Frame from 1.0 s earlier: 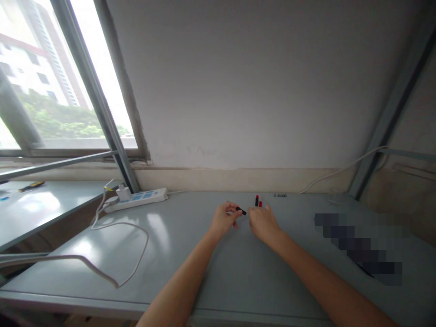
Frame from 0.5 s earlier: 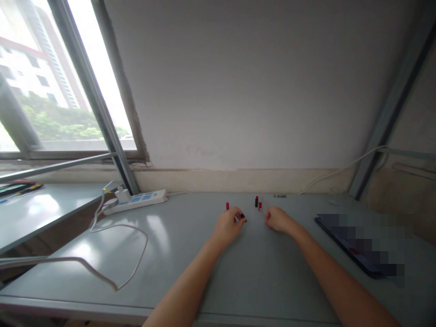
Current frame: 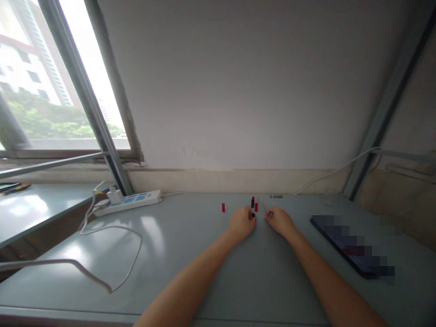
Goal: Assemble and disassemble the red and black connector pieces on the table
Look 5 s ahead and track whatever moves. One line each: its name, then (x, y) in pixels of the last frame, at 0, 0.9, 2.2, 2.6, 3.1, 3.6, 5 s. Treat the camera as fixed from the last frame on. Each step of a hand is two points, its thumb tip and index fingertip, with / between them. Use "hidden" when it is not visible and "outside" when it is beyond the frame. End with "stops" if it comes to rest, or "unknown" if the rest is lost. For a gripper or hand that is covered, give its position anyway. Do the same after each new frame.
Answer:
red connector piece: (223, 208) (223, 208) (223, 208) (223, 208) (224, 207) (231, 203) (239, 213)
left hand: (254, 218)/(254, 216) (257, 215)/(254, 215) (210, 208)/(207, 200) (220, 216)/(216, 202) (228, 212)/(229, 203) (235, 202)/(235, 202) (241, 209)/(237, 210)
right hand: (266, 216)/(265, 217) (265, 215)/(264, 216) (265, 220)/(266, 221) (264, 221)/(266, 222) (264, 222)/(266, 223) (261, 220)/(262, 223) (245, 222)/(248, 223)

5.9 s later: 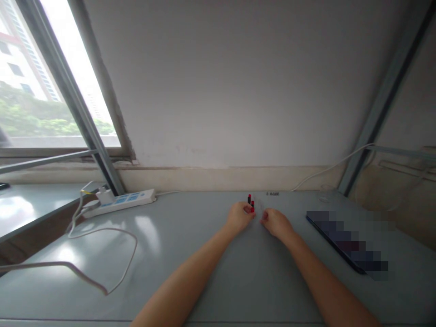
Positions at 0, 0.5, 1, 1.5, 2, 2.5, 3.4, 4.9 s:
red connector piece: (252, 210) (251, 215) (250, 214) (256, 208) (258, 214) (250, 213) (209, 208) hidden
left hand: (253, 214)/(254, 212) (252, 220)/(251, 217) (249, 215)/(253, 214) (251, 207)/(254, 205) (256, 214)/(258, 212) (254, 215)/(255, 214) (212, 212)/(211, 213) (225, 203)/(224, 196)
right hand: (261, 220)/(263, 220) (260, 221)/(263, 220) (262, 218)/(261, 219) (266, 217)/(260, 217) (260, 218)/(255, 216) (258, 219)/(251, 212) (257, 222)/(249, 220) unknown

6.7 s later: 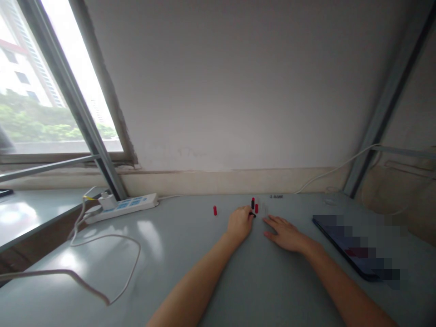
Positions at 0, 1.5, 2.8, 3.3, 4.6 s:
black connector piece: (253, 214) (246, 220) (243, 214) (228, 210) (224, 209)
left hand: (250, 215)/(253, 213) (243, 220)/(242, 218) (239, 215)/(240, 210) (209, 209)/(210, 206) (218, 215)/(219, 215)
right hand: (265, 232)/(263, 218) (264, 214)/(264, 216) (245, 220)/(245, 218) (228, 216)/(227, 215) (223, 215)/(224, 215)

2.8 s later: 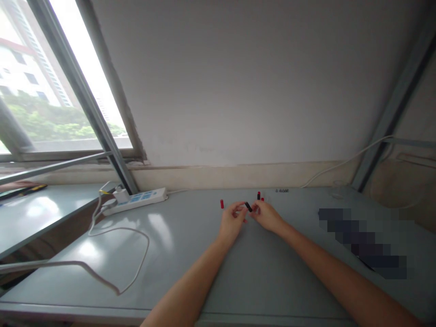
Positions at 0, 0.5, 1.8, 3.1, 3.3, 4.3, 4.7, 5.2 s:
black connector piece: (249, 207) (235, 203) (230, 203) stops
left hand: (246, 208)/(246, 203) (216, 203)/(217, 200) (224, 208)/(225, 208) (261, 202)/(262, 194) (263, 206)/(264, 194) (258, 203)/(259, 203) (255, 201)/(256, 201) (255, 201)/(256, 201)
right hand: (251, 213)/(251, 211) (234, 209)/(233, 208) (230, 209)/(230, 208) (271, 217)/(268, 210) (270, 217)/(267, 209) (268, 216)/(265, 208) (274, 206)/(271, 208) (277, 201)/(276, 202)

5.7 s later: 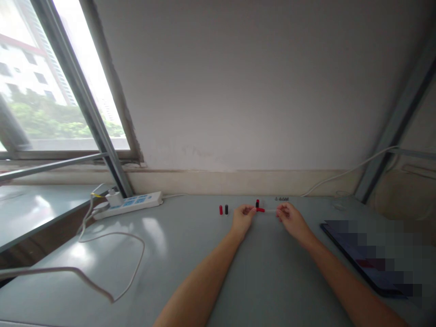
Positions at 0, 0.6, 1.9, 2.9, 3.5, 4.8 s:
black connector piece: (227, 209) (227, 209) (227, 209) (228, 213) (234, 222) (215, 208)
red connector piece: (260, 210) (266, 215) (234, 209) (233, 209) (234, 209) (227, 209)
left hand: (255, 208)/(256, 209) (265, 212)/(265, 214) (221, 206)/(224, 208) (221, 206)/(224, 209) (228, 220)/(234, 219) (215, 214)/(216, 215)
right hand: (277, 209)/(278, 210) (267, 212)/(267, 215) (233, 216)/(232, 217) (231, 216)/(233, 217) (234, 215)/(233, 216) (227, 216)/(227, 218)

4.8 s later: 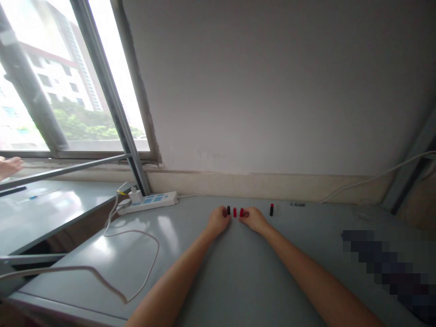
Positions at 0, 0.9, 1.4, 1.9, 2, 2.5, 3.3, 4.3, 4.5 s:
black connector piece: (271, 212) (271, 212) (271, 212) hidden hidden hidden (250, 217) (259, 222) (258, 225)
clear plastic cap: hidden hidden (277, 209) (277, 209) (277, 209) (277, 209) (265, 216) hidden hidden
left hand: (228, 216)/(229, 216) (228, 220)/(225, 218) (267, 224)/(267, 212) (270, 215)/(272, 203) (270, 215)/(272, 205) (267, 212)/(268, 213) (246, 215)/(246, 215) (257, 223)/(255, 223) (256, 223)/(255, 223)
right hand: (240, 218)/(239, 220) (243, 220)/(242, 218) (281, 227)/(278, 220) (278, 225)/(276, 216) (277, 225)/(275, 216) (276, 223)/(273, 215) (272, 211)/(273, 215) (264, 218)/(266, 221) (263, 228)/(264, 227)

